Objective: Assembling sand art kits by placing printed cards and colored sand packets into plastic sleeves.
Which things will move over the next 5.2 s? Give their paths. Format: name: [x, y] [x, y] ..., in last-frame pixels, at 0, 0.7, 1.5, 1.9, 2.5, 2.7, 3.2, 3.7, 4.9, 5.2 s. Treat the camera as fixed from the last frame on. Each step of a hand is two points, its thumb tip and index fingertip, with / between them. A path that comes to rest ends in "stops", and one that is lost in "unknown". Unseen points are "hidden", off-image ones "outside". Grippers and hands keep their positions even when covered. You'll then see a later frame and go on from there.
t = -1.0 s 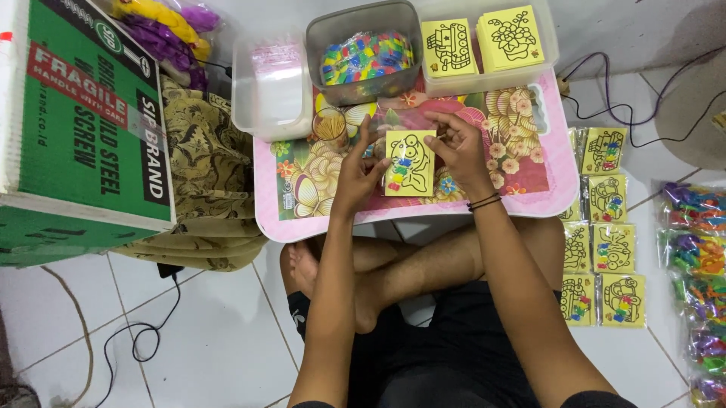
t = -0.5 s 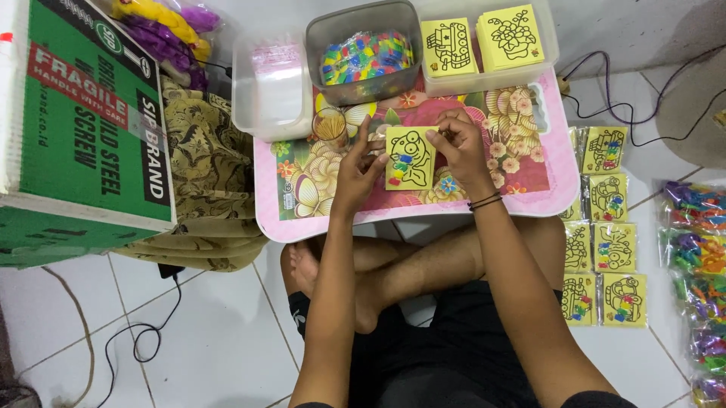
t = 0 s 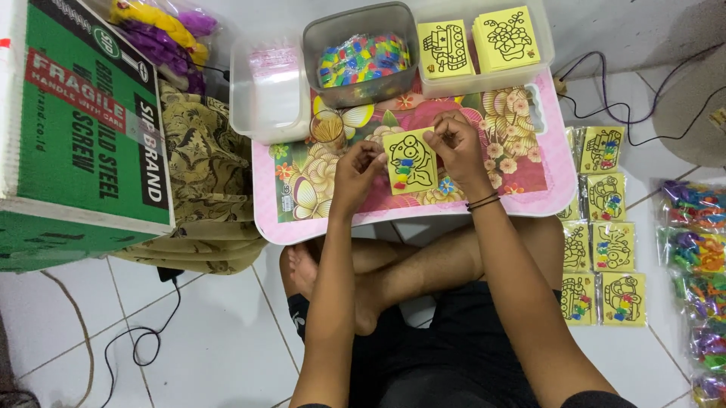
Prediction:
yellow cartoon animal card kit in clear sleeve: [411, 160] [408, 152] [430, 133] [451, 130] [632, 141] [639, 158] [593, 154] [605, 154] hidden hidden
left hand: [385, 155]/[384, 150] [381, 152]/[381, 155] [383, 152]/[383, 158] [385, 151]/[384, 156] [386, 152]/[385, 153] [386, 152]/[384, 153] [378, 153]/[374, 156] [373, 154]/[370, 156] [386, 154]/[386, 153] [379, 156]/[378, 157]
right hand: [421, 133]/[436, 144] [426, 134]/[429, 135] [449, 113]/[452, 104] [470, 118]/[473, 108] [654, 152]/[672, 125] [659, 167]/[676, 144] [603, 155]/[617, 135] [625, 153]/[635, 130] [635, 110]/[663, 70] [587, 6]/outside

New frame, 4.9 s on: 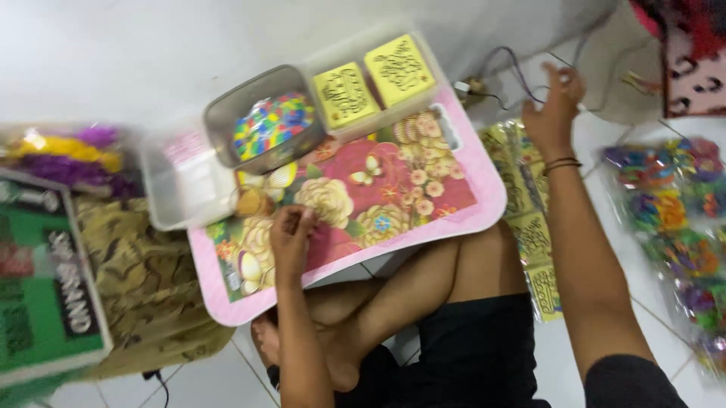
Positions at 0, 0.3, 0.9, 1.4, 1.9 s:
empty clear plastic sleeve: hidden hidden hidden [195, 169] [175, 183]
left hand: [309, 214]/[310, 212] [302, 219]/[302, 219] [309, 226]/[307, 222] [321, 228]/[321, 214] [302, 224]/[304, 222]
right hand: [533, 105]/[543, 65] [419, 60]/[411, 6] [206, 188]/[202, 184] [214, 180]/[212, 176] [183, 164]/[181, 161]

